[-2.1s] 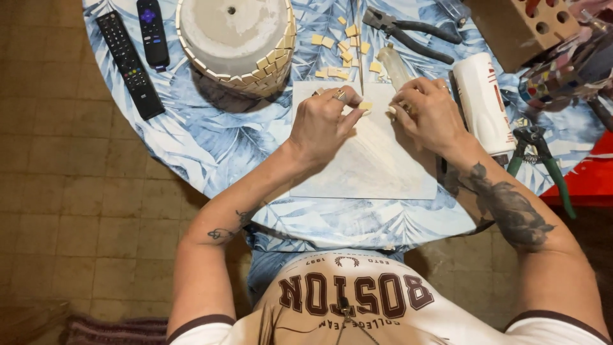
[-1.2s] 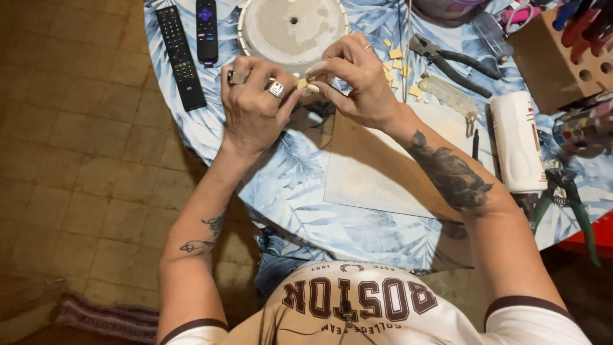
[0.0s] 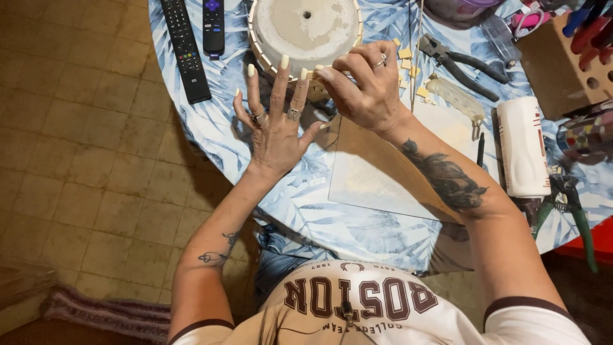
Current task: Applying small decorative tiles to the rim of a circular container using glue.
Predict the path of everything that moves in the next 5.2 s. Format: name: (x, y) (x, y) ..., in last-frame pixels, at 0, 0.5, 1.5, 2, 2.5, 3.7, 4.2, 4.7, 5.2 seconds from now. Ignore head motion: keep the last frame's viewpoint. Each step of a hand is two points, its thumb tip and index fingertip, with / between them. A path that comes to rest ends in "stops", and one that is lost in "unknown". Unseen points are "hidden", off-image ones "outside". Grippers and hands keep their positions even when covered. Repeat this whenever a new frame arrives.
left hand: (325, 119)/(304, 77) (325, 116)/(304, 76) (308, 111)/(287, 76) (300, 103)/(283, 70) (340, 127)/(316, 94) (390, 236)/(395, 191) (388, 244)/(394, 192) stops
right hand: (319, 75)/(324, 69) (322, 101)/(319, 83) (321, 97)/(316, 79) (313, 83)/(312, 68) (337, 100)/(338, 95) (422, 193)/(425, 192) (420, 184)/(424, 186) (376, 130)/(382, 132) (382, 137)/(389, 141)

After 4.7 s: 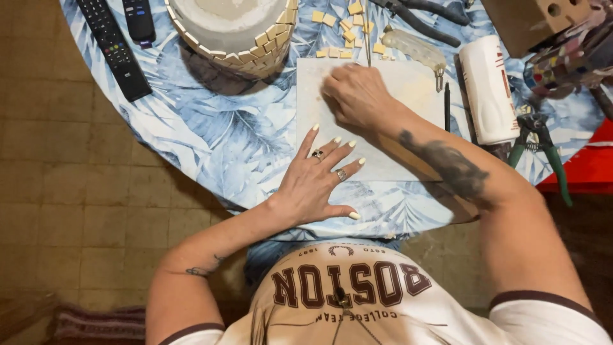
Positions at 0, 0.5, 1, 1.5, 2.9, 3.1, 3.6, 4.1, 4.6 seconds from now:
left hand: (360, 215)/(361, 162) (360, 214)/(361, 161) (365, 211)/(364, 160) (377, 157)/(386, 122) (383, 155)/(380, 143) (378, 153)/(374, 142) (370, 203)/(367, 159) (365, 213)/(366, 160) (365, 214)/(365, 161)
right hand: (333, 97)/(340, 98) (341, 104)/(349, 107) (425, 157)/(425, 163) (389, 130)/(387, 151) (389, 126)/(388, 146) (392, 131)/(390, 155) (403, 157)/(411, 162) (353, 118)/(364, 120) (329, 92)/(336, 96)

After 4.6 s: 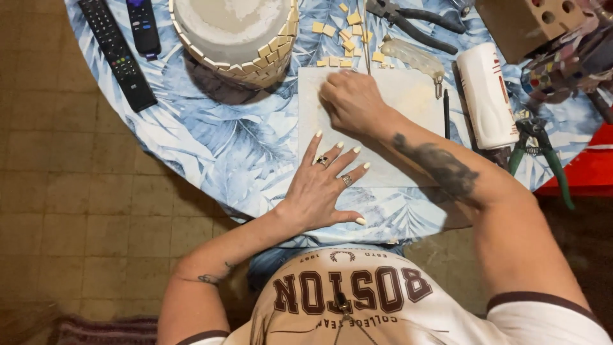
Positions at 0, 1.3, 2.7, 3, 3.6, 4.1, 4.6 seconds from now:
left hand: (366, 222)/(365, 169) (365, 223)/(366, 168) (373, 158)/(381, 145) (372, 158)/(379, 144) (366, 178)/(366, 155) (364, 206)/(358, 164) (366, 212)/(360, 163)
right hand: (329, 102)/(336, 106) (325, 96)/(331, 97) (384, 147)/(384, 174) (381, 150)/(381, 175) (384, 154)/(388, 162) (335, 103)/(344, 109) (371, 148)/(379, 150)

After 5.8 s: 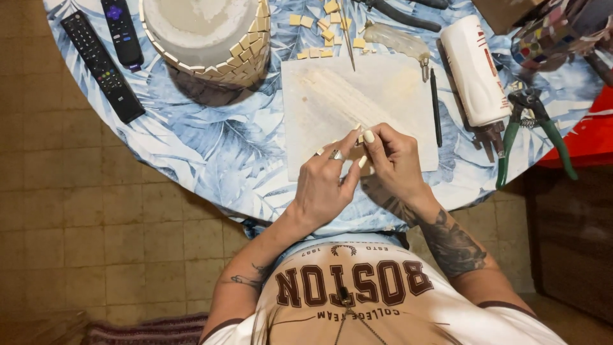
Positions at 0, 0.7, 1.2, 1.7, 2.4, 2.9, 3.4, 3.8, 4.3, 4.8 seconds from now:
small yellow mosaic tile: (361, 139) (358, 144) (360, 146) hidden hidden hidden hidden hidden hidden (357, 119)
left hand: (357, 161)/(358, 131) (350, 161)/(357, 144) (356, 159)/(354, 145) (362, 190)/(354, 155) (363, 196)/(352, 154) (364, 201)/(353, 154) (366, 201)/(355, 154) (367, 203)/(356, 155) (368, 171)/(356, 129) (356, 149)/(348, 112)
right hand: (366, 131)/(360, 149) (362, 145)/(368, 160) (362, 144)/(368, 162) (369, 141)/(374, 141) (353, 132)/(361, 131) (387, 160)/(393, 157) (371, 144)/(379, 143) (315, 91)/(321, 89) (378, 138)/(381, 150) (366, 120)/(353, 138)

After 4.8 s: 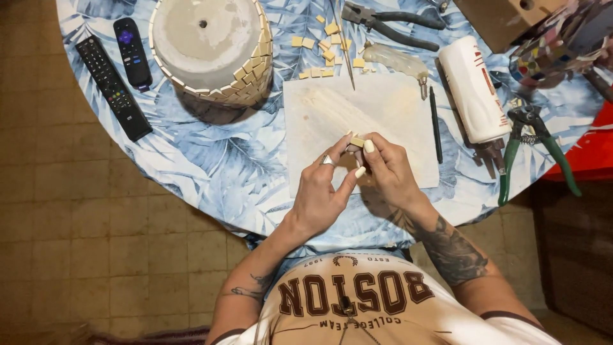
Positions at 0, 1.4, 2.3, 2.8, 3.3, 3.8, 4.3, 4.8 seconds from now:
small yellow mosaic tile: (357, 142) (356, 161) (364, 178) (362, 163) (362, 165) stops
white glue bottle with black nozzle: (474, 91) (474, 91) (474, 91) (488, 72) (515, 114) (509, 118) (502, 124) (505, 126)
left hand: (357, 171)/(348, 135) (349, 170)/(360, 154) (361, 182)/(364, 180) (357, 172)/(354, 168) (359, 173)/(346, 181) (360, 173)/(349, 177) (360, 173)/(346, 184) (360, 175)/(352, 176)
right hand: (366, 143)/(353, 160) (367, 156)/(352, 171) (426, 128)/(447, 106) (478, 107)/(502, 88) (463, 143)/(515, 84) (457, 147)/(525, 99) (451, 152)/(520, 114) (454, 153)/(523, 117)

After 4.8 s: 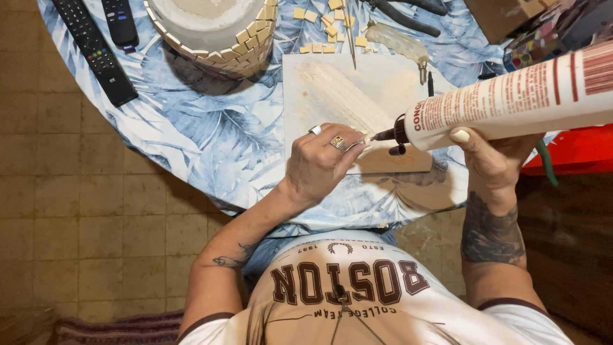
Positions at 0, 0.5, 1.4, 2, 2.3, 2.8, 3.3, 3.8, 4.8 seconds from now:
small yellow mosaic tile: (369, 140) (369, 140) (296, 94) (229, 37) (217, 42) stops
white glue bottle with black nozzle: (512, 101) (517, 97) (449, 70) stops
left hand: (366, 145)/(356, 147) (364, 146)/(360, 145) (290, 101)/(293, 110) (238, 85)/(203, 54) (262, 93)/(213, 46) (260, 91)/(213, 45) (258, 93)/(210, 43) (258, 91)/(212, 44) (241, 90)/(178, 50)
right hand: (458, 129)/(532, 92) (463, 118)/(532, 76) (298, 95)/(301, 95) (238, 42)/(230, 36) (233, 39)/(221, 30) (230, 35)/(218, 19) (239, 52)/(218, 43) (237, 60)/(217, 40) (237, 58)/(218, 42)

